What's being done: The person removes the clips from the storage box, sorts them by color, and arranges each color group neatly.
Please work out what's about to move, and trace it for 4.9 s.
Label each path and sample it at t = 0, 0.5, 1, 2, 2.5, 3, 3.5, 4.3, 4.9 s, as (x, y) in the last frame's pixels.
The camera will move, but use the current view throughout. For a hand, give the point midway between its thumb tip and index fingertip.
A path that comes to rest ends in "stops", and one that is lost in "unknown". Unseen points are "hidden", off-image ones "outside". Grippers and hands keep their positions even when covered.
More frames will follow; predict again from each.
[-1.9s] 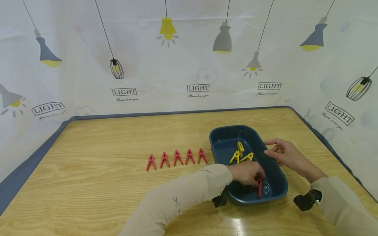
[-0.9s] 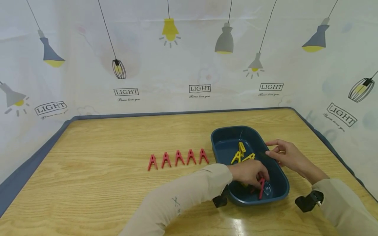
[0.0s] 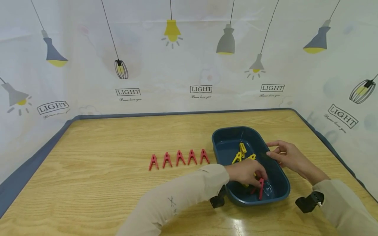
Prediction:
red plastic clip: (260, 188) (257, 185) (250, 175) (214, 166) (187, 158) (168, 157) (153, 157) (140, 160) (140, 163)
left hand: (261, 180) (258, 178) (251, 168) (214, 158) (190, 150) (172, 148) (158, 145) (145, 150) (145, 152)

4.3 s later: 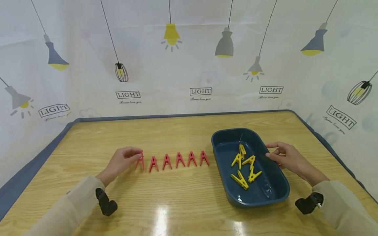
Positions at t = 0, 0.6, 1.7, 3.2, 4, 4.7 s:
left hand: (145, 152) (144, 154) (145, 157) (162, 140) (219, 164) (244, 172)

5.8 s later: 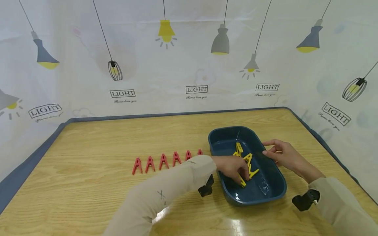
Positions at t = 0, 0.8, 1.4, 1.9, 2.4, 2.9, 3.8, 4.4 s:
yellow plastic clip: (240, 181) (239, 183) (238, 185) (237, 185) (238, 181) (238, 174) (208, 169) (204, 176)
left hand: (242, 178) (242, 180) (241, 182) (240, 182) (244, 177) (244, 170) (212, 163) (205, 167)

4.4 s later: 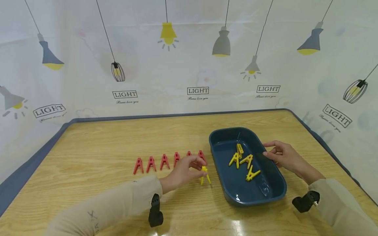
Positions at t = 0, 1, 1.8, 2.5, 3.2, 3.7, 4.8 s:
left hand: (206, 167) (207, 172) (206, 173) (217, 160) (239, 165) (253, 170) (252, 176)

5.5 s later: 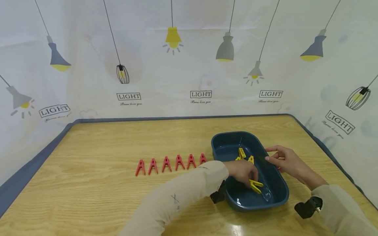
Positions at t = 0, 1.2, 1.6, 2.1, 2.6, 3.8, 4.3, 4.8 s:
yellow plastic clip: (255, 186) (236, 168) (217, 168) (196, 177) (190, 184) (196, 187) (196, 187) (200, 191)
left hand: (250, 181) (233, 165) (215, 164) (196, 172) (190, 177) (196, 179) (198, 177) (217, 167)

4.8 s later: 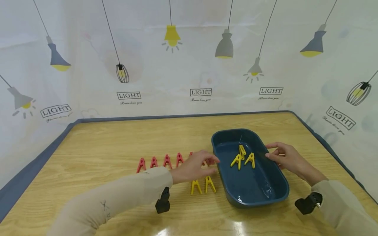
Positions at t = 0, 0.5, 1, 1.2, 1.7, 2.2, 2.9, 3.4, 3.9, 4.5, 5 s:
yellow plastic clip: (237, 161) (237, 161) (237, 161) (237, 161) (238, 161) (239, 163) (241, 167) (242, 169) (244, 168) (246, 167) (233, 165)
left hand: (217, 165) (233, 162) (244, 158) (244, 157) (242, 157) (240, 158) (241, 162) (242, 163) (244, 162) (247, 161) (233, 158)

